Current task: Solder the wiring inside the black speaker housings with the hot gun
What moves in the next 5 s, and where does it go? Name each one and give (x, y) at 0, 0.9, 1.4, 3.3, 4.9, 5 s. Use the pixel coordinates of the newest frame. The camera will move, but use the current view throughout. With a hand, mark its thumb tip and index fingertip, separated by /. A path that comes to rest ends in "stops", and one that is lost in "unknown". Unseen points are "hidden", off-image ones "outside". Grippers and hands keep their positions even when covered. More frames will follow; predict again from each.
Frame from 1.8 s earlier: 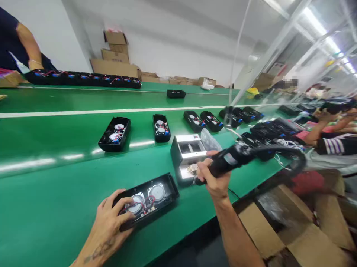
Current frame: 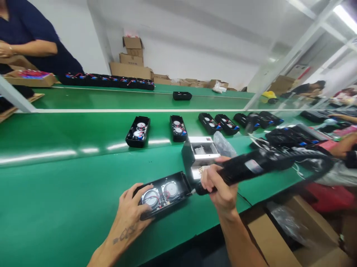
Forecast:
black corded electric hand tool: (237, 170) (161, 195) (160, 197) (218, 166) stops
black two-speaker housing: (161, 196) (149, 198) (148, 200) (107, 132) stops
black two-speaker housing: hidden hidden hidden outside (153, 199) (153, 200)
left hand: (148, 213)/(149, 213) (150, 210)/(158, 197) (149, 211)/(157, 198) outside (127, 196)/(128, 187) (128, 197)/(129, 188)
right hand: (206, 169)/(214, 162) (136, 207)/(142, 205) (131, 212)/(138, 207) (105, 223)/(109, 219) (139, 183)/(138, 182) (144, 188)/(137, 183)

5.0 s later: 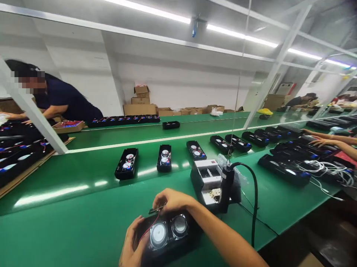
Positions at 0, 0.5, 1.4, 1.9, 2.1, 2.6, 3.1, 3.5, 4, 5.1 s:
black corded electric hand tool: (226, 187) (226, 187) (226, 187) (226, 187) (226, 187) (226, 187) (226, 187) (226, 187) (228, 190) (227, 203)
black two-speaker housing: (168, 232) (167, 230) (172, 231) (167, 220) (168, 219) (168, 218) (167, 218) (173, 226) (170, 233) (175, 233)
left hand: (145, 228)/(144, 219) (149, 231)/(152, 232) (156, 256)/(160, 252) (158, 234)/(156, 220) (158, 234)/(153, 223) (158, 233)/(154, 222) (158, 232)/(152, 224) (157, 254)/(155, 245) (147, 256)/(154, 256) (159, 254)/(164, 256)
right hand: (160, 217)/(152, 212) (171, 237)/(163, 241) (174, 259)/(164, 252) (162, 233)/(162, 225) (162, 233)/(162, 226) (162, 231)/(164, 225) (163, 229)/(166, 225) (183, 210)/(180, 197) (214, 191)/(219, 187) (201, 208)/(205, 200)

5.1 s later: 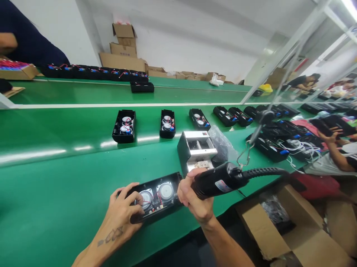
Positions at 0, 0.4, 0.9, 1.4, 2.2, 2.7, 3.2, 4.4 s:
black corded electric hand tool: (216, 182) (208, 187) (282, 154) (229, 170) (225, 181) (207, 192) hidden (242, 158)
left hand: (138, 215)/(142, 217) (137, 214)/(142, 217) (138, 214)/(142, 216) (136, 214)/(140, 216) (137, 214)/(140, 216) (137, 216)/(142, 217) (137, 215)/(141, 215) (144, 212)/(145, 212)
right hand: (184, 185)/(190, 176) (174, 191)/(182, 184) (269, 139)/(274, 135) (213, 167)/(219, 164) (192, 181)/(200, 171) (176, 190)/(183, 183) unknown

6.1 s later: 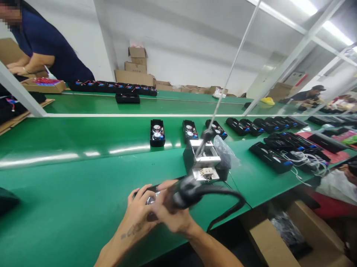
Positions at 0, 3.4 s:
black corded electric hand tool: (181, 195) (217, 168)
black two-speaker housing: (161, 199) (134, 134)
black two-speaker housing: (7, 202) (113, 206)
left hand: (157, 216)/(158, 210) (124, 212)/(135, 204)
right hand: (153, 209)/(160, 191) (169, 197)/(166, 192)

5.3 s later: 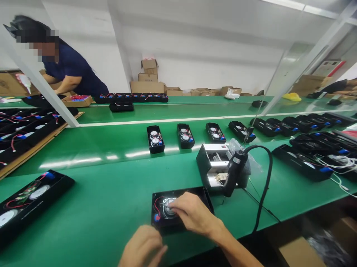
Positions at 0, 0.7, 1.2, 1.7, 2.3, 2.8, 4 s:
black corded electric hand tool: (235, 173) (235, 173) (235, 173) (235, 173) (235, 173) (235, 173) (263, 174)
black two-speaker housing: (181, 208) (182, 207) (177, 195) (177, 196) (177, 194) (178, 195) (179, 204)
left hand: (162, 244)/(161, 247) (164, 224)/(168, 222) (171, 203)/(165, 193) (171, 204)/(168, 194) (172, 204)/(165, 198) (172, 205)/(165, 198) (165, 216)/(168, 216)
right hand: (175, 208)/(167, 209) (188, 218)/(181, 224) (175, 203)/(173, 196) (174, 205)/(173, 196) (174, 206)/(173, 196) (173, 208)/(170, 197) (230, 171)/(237, 165)

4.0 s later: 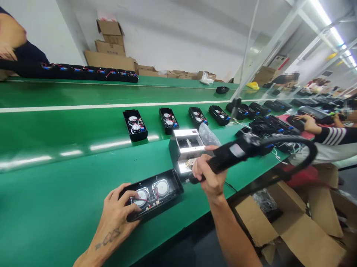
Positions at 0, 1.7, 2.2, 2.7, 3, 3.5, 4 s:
black corded electric hand tool: (226, 158) (156, 197) (215, 172) (229, 159) (201, 178) (190, 184) (181, 197)
black two-speaker housing: (151, 196) (145, 197) (146, 198) (138, 202) (137, 203) (138, 204) (140, 202)
left hand: (134, 212)/(138, 211) (140, 207)/(148, 196) (131, 214)/(132, 214) (154, 206)/(153, 203) (153, 208)/(152, 210) (153, 208)/(153, 211) (149, 209)/(155, 209)
right hand: (196, 158)/(204, 151) (119, 217)/(128, 210) (174, 175)/(184, 161) (197, 161)/(205, 152) (168, 183)/(175, 171) (157, 191)/(165, 182) (149, 203)/(157, 192)

